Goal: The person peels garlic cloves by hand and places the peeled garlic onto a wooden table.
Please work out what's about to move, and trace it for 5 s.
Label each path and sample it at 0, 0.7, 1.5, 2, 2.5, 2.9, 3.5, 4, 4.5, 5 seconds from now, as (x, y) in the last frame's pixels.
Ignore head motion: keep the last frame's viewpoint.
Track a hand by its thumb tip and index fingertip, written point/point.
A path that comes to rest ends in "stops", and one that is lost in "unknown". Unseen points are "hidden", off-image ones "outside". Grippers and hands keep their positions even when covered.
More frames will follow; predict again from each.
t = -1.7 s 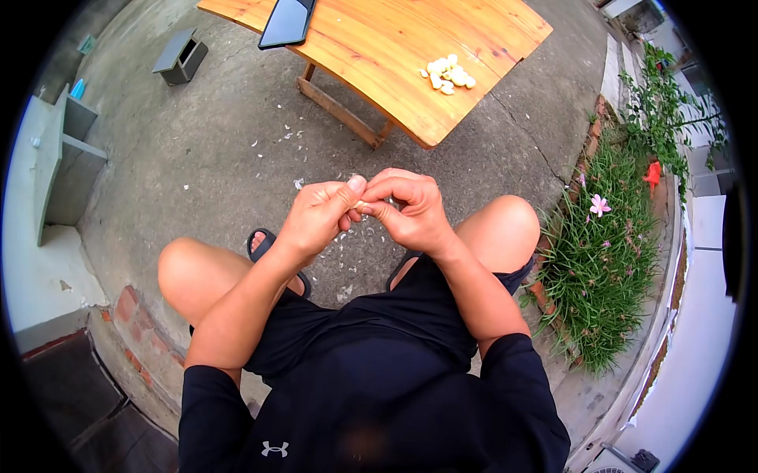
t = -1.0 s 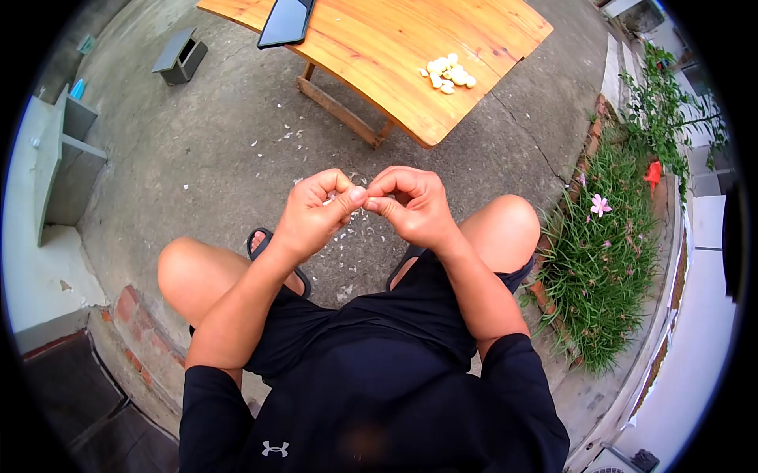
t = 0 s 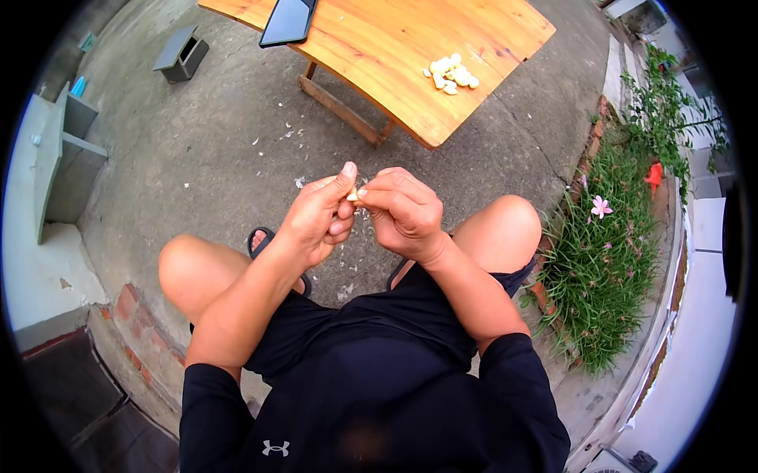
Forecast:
small garlic clove: (353, 195) (362, 180) (360, 183) (360, 182) (358, 177) (359, 180) (360, 176) (359, 178) (359, 177) (443, 93)
left hand: (350, 166)/(351, 195) (358, 184)/(365, 176) (357, 185)/(363, 178) (361, 187)/(363, 178) (358, 182)/(362, 171) (362, 181)/(364, 174) (361, 181)/(361, 167) (347, 164)/(356, 167) (356, 173)/(349, 189) (345, 185)/(362, 167)
right hand: (366, 198)/(366, 197) (374, 187)/(380, 182) (375, 183)/(373, 181) (376, 178)/(372, 178) (378, 174)/(370, 171) (375, 178)/(369, 181) (381, 177)/(373, 177) (372, 183)/(370, 177) (378, 183)/(379, 177) (455, 101)/(462, 96)

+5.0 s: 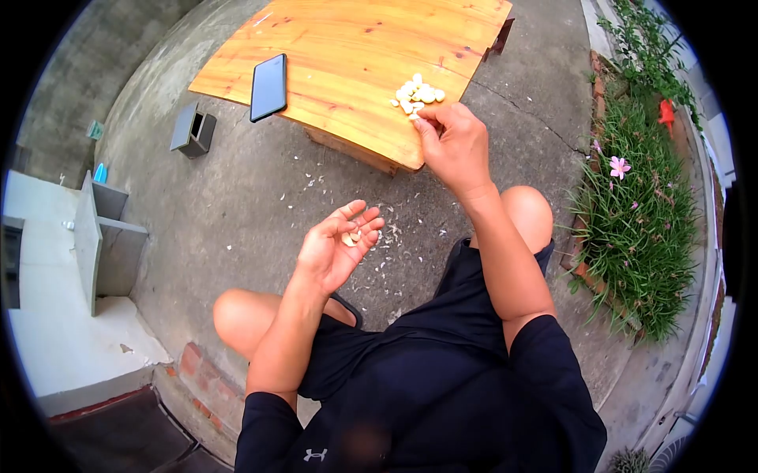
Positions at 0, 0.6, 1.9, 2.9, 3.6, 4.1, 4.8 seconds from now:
garlic clove: (356, 235) (356, 226) hidden (363, 221) (356, 218) (364, 210) (366, 214)
left hand: (351, 223)/(363, 204) (348, 211)/(366, 196) (367, 215)/(368, 211) (336, 203)/(354, 207) (346, 204)/(345, 201) (364, 215)/(362, 201) (362, 218)/(362, 208)
right hand: (421, 122)/(425, 115) (368, 232)/(363, 218) (374, 213)/(369, 226) (368, 219)/(372, 236) (369, 220)/(363, 213) (373, 209)/(370, 207) (371, 213)/(369, 213)

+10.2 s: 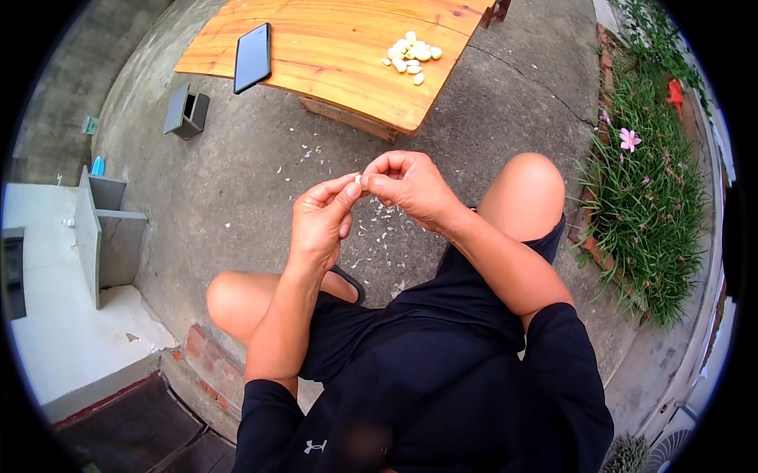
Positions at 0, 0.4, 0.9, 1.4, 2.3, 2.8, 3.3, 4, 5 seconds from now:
right hand: (364, 181)/(365, 183) (362, 181)/(366, 183) (367, 177)/(365, 175) (365, 186)/(368, 178) (367, 182)/(372, 179) (369, 184)/(375, 180) (375, 181)/(380, 178) (371, 179)/(373, 177) (369, 195)/(376, 191)

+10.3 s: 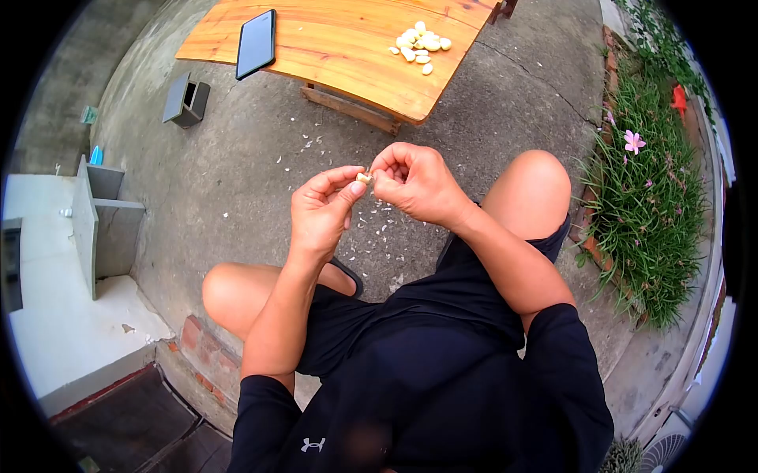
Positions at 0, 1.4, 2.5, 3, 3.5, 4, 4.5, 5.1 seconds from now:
left hand: (362, 184)/(359, 169) (361, 184)/(360, 173) (360, 187)/(361, 175) (362, 184)/(360, 169) (366, 188)/(362, 170) (360, 186)/(355, 168) (351, 180)/(346, 161) (355, 185)/(352, 167)

